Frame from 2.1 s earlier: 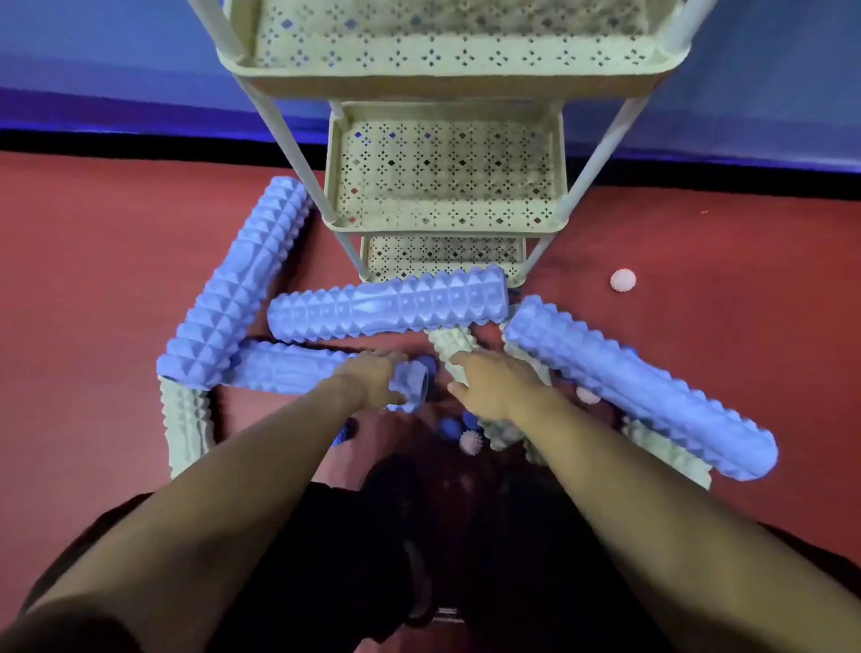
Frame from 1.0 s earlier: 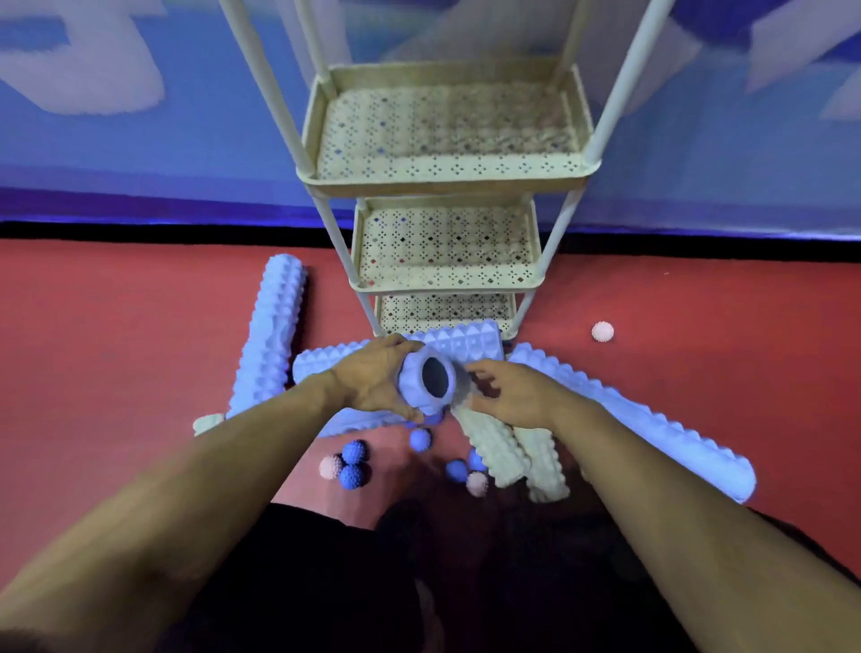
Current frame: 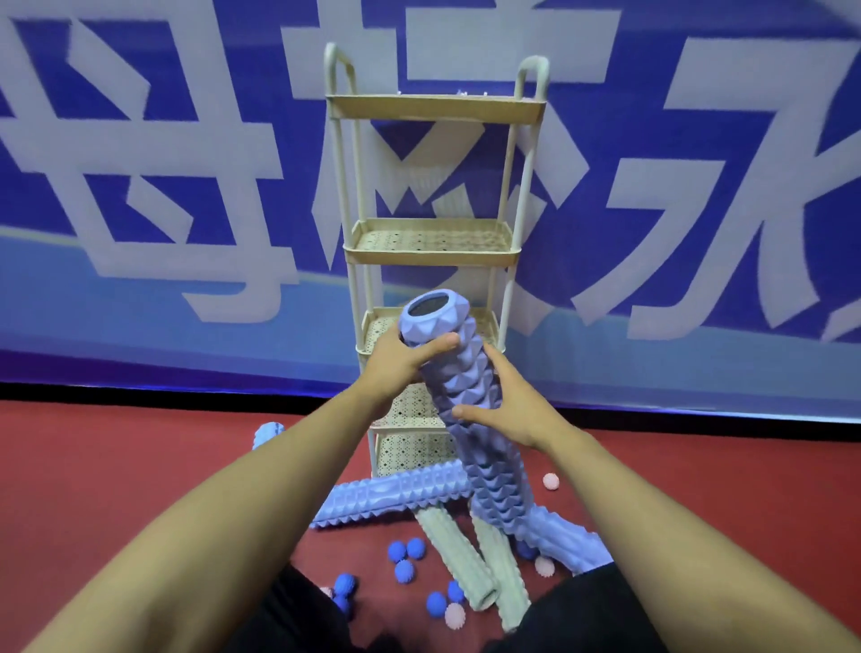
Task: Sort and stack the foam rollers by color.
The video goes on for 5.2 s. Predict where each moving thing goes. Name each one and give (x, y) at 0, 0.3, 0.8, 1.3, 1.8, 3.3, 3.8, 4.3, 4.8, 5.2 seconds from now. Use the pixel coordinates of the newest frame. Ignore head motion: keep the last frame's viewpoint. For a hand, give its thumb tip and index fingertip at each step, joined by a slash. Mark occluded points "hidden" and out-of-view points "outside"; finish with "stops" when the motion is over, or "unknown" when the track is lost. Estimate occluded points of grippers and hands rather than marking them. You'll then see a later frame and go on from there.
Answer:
long blue foam roller: (471, 411) (486, 400) (504, 384) (598, 436) (631, 485) (619, 510) stops
long blue foam roller: (565, 541) (565, 541) (565, 541) (565, 541) (585, 528) (611, 506) (647, 482) (637, 499) (650, 505) (650, 505)
pink spiky massage ball: (550, 481) (550, 481) (550, 481) (550, 481) (550, 481) (550, 481) (550, 481) (550, 481) (548, 478) (541, 532)
left hand: (460, 336)/(445, 307) (423, 287)/(423, 291) (424, 293)/(432, 300) (516, 407)/(509, 408) (532, 507)/(527, 476) (562, 481)/(575, 460) (557, 492)/(545, 471) (544, 509)/(532, 488) (524, 499)/(512, 485) (510, 500)/(503, 491)
right hand: (449, 411)/(473, 334) (453, 402)/(468, 328) (492, 414)/(502, 364) (585, 454)/(602, 436) (612, 488)/(645, 480) (597, 509)/(596, 497) (636, 494)/(664, 481) (634, 508)/(657, 509) (544, 488)/(542, 469) (529, 531)/(536, 539)

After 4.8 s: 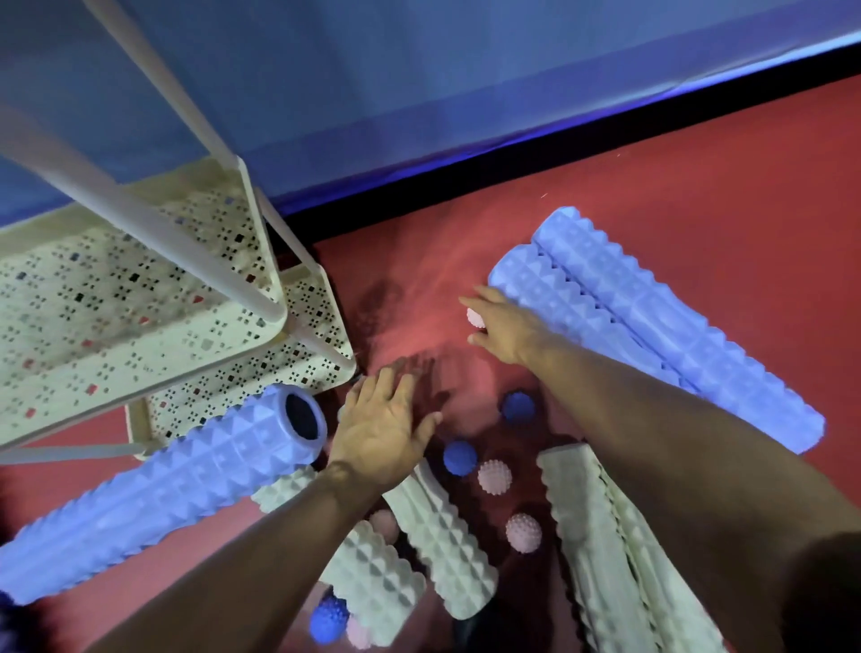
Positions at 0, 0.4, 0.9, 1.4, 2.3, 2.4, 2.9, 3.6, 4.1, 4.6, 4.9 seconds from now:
long blue foam roller: (161, 491) (161, 491) (172, 487) (185, 490) (492, 468) (517, 471) (621, 359) (619, 305) (635, 306) (579, 247) (579, 247)
pink spiky massage ball: (476, 316) (481, 445) (476, 448) stops
blue spiky massage ball: (518, 407) (518, 407) (518, 407) (537, 429) hidden hidden hidden (523, 439) stops
left hand: (436, 411)/(409, 375) (402, 449)/(387, 416) (276, 487)/(237, 423) (283, 501)/(247, 420) outside/(664, 510) outside/(714, 523) (678, 571)/(707, 455) (470, 459)/(439, 391) (365, 464)/(335, 396) (194, 522)/(172, 418) outside
right hand: (472, 335)/(464, 297) (458, 437)/(474, 439) (493, 481)/(492, 468) (515, 438)/(527, 411) (585, 449)/(576, 506) (629, 443)/(601, 501) (744, 470)/(694, 425) (713, 409)/(736, 336) (709, 407)/(732, 357) (361, 469)/(367, 335) outside

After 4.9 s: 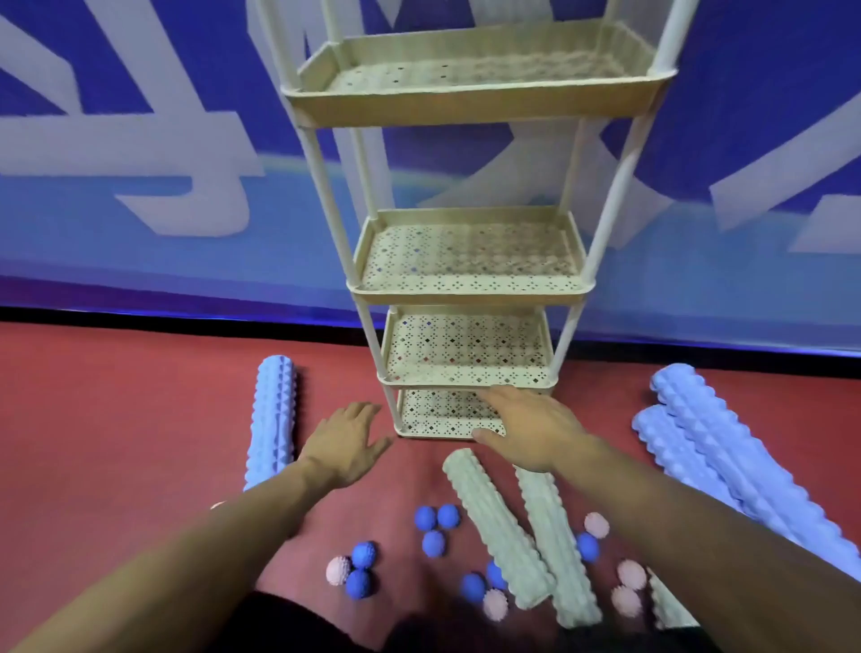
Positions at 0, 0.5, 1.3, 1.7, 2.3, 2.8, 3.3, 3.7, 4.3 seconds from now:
long blue foam roller: (270, 424) (270, 424) (270, 440) (238, 433) (219, 444) (537, 413) (858, 488) (808, 608) (738, 629)
left hand: (392, 434)/(379, 404) (268, 482)/(241, 483) (310, 491)/(268, 516) (232, 476)/(198, 493) (147, 478)/(120, 392) (429, 470)/(401, 292) (765, 400)/(732, 304) (654, 469)/(655, 444) (630, 502)/(630, 489)
right hand: (472, 427)/(477, 385) (361, 460)/(368, 422) (393, 500)/(402, 465) (377, 478)/(386, 434) (312, 535)/(329, 435) (556, 561)/(570, 378) outside (776, 600)/(820, 585) (709, 590)/(733, 578)

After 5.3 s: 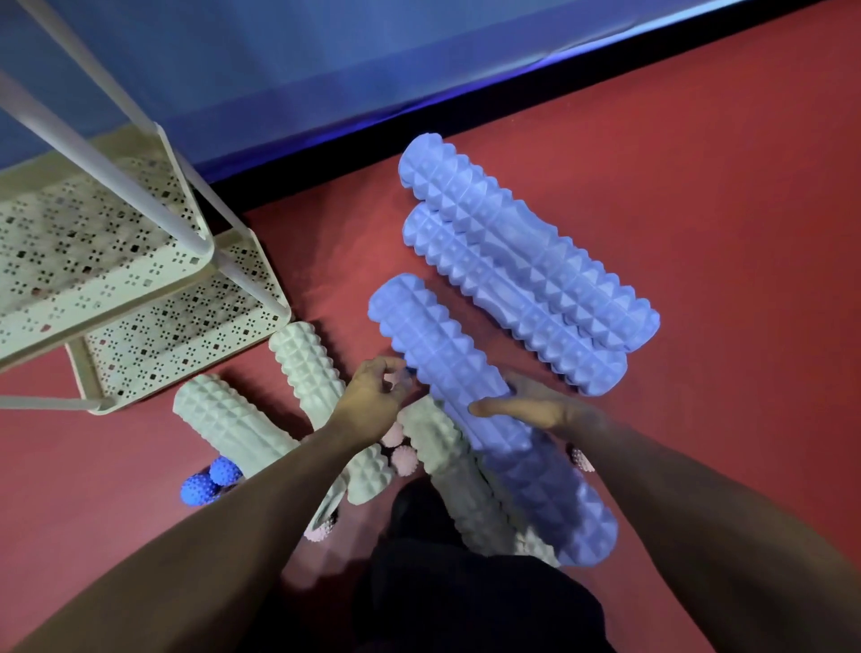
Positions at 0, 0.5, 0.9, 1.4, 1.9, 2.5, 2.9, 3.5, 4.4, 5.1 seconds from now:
long blue foam roller: (491, 415) (469, 347) (464, 325) stops
short pale green foam roller: (330, 411) (330, 411) (330, 411) (330, 411) (330, 411) (329, 412) (327, 410) (327, 406) (354, 372) (336, 382)
short pale green foam roller: (518, 518) (518, 518) (518, 518) (518, 518) (518, 518) (518, 518) (518, 518) (518, 518) (459, 445) (365, 344)
pink spiky massage ball: (397, 377) (397, 377) (397, 377) (397, 377) (397, 377) (397, 377) (397, 377) (388, 386) (281, 416) (281, 416)
blue spiky massage ball: (426, 360) (426, 360) (426, 360) (426, 360) (426, 360) (426, 360) (426, 360) (402, 373) hidden hidden
left hand: (413, 373)/(410, 369) (411, 371)/(407, 371) (408, 371)/(401, 363) (371, 413)/(362, 395) (350, 449)/(318, 437) (360, 429)/(311, 432) (366, 441)/(314, 398) (353, 401)/(316, 408) (364, 347)/(357, 370) (350, 368)/(338, 377)
right hand: (466, 406)/(475, 392) (443, 351)/(475, 319) (472, 350)/(488, 320) (473, 429)/(491, 411) (432, 482)/(443, 457) (430, 466)/(464, 438) (438, 441)/(457, 417) (380, 376)/(392, 365) (441, 424)/(470, 373) (388, 335)/(387, 308)

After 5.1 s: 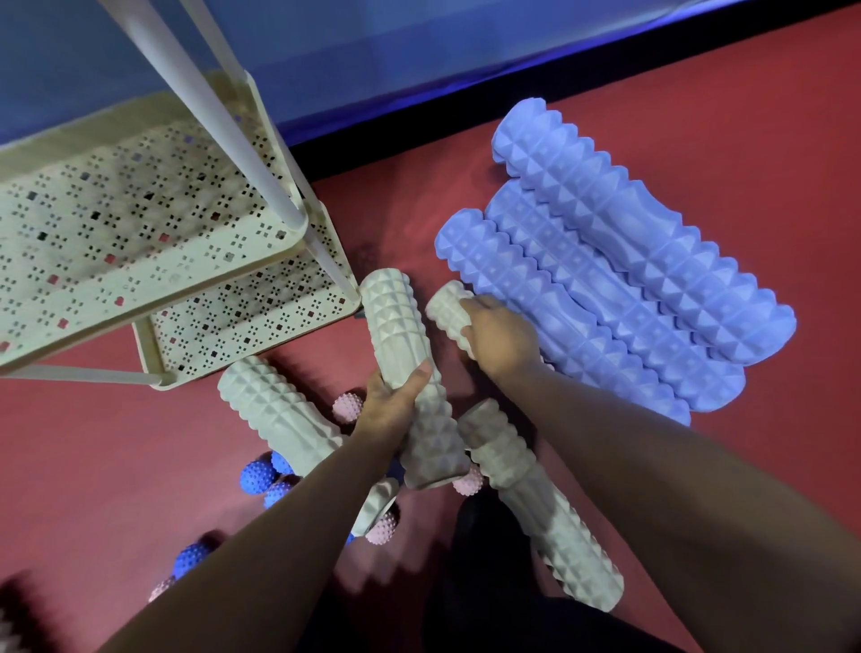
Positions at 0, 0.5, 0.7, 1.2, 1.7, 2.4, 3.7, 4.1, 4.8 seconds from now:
short pale green foam roller: (303, 438) (303, 438) (303, 438) (303, 438) (303, 438) (303, 438) (300, 614) outside (480, 557)
short pale green foam roller: (412, 377) (411, 387) (410, 394) (440, 389) (476, 385) (465, 395) stops
short pale green foam roller: (541, 504) (538, 505) (536, 504) (559, 432) (576, 380) (499, 361) stops
short pale green foam roller: (491, 347) (516, 373) (516, 373) (516, 373) (516, 373) hidden hidden hidden hidden
left hand: (431, 364)/(411, 370) (431, 374)/(407, 381) (429, 386)/(408, 390) (474, 386)/(430, 388) (520, 398)/(454, 395) (463, 421)/(413, 407) (343, 588)/(360, 581) outside (371, 589)/(345, 545)
right hand: (467, 328)/(466, 298) (459, 446)/(482, 410) (482, 496)/(502, 434) (518, 397)/(540, 366) (523, 360)/(560, 303) (454, 357)/(483, 303) (328, 595)/(381, 488) unknown

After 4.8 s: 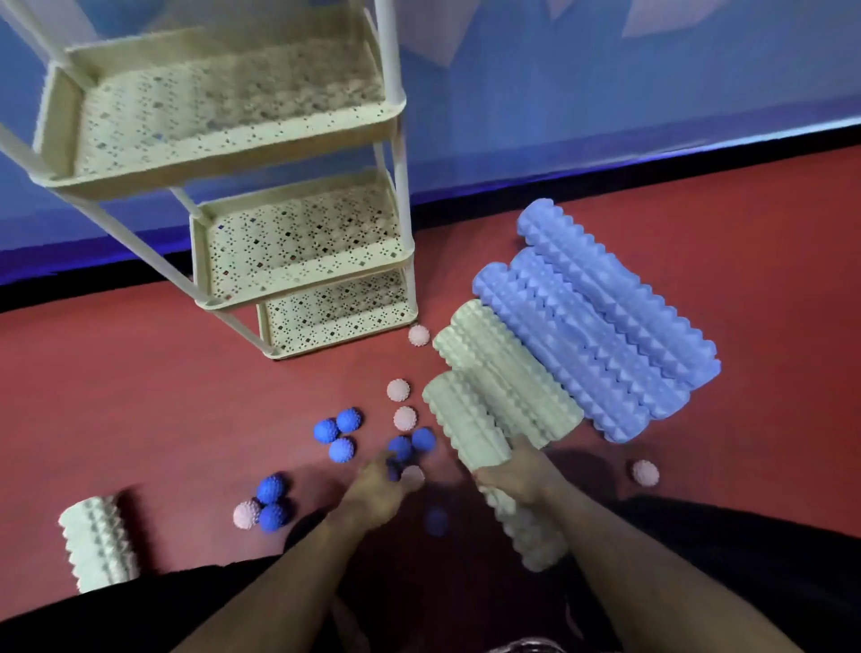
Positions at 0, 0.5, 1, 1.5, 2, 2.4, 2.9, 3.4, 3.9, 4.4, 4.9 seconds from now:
short pale green foam roller: (494, 467) (455, 426) (450, 406) stops
short pale green foam roller: (100, 545) (100, 545) (100, 545) (100, 545) (105, 573) (99, 476) (282, 404) (457, 403) (467, 386) stops
left hand: (421, 479)/(400, 460) (359, 436)/(352, 425) (259, 424)/(248, 416) (113, 495)/(84, 501) (151, 565)/(131, 596) (117, 512)/(110, 456) (265, 433)/(290, 355) (363, 381)/(357, 355) (384, 410)/(377, 390) (384, 441)/(368, 412) (387, 570)/(375, 533)
right hand: (475, 480)/(491, 454) (439, 439)/(461, 424) (429, 411)/(448, 392) (255, 416)/(263, 385) (261, 458)/(268, 424) (225, 443)/(233, 392) (305, 459)/(318, 367) (450, 431)/(488, 388) (465, 408)/(491, 376) (453, 424)/(463, 387) (450, 538)/(454, 477)

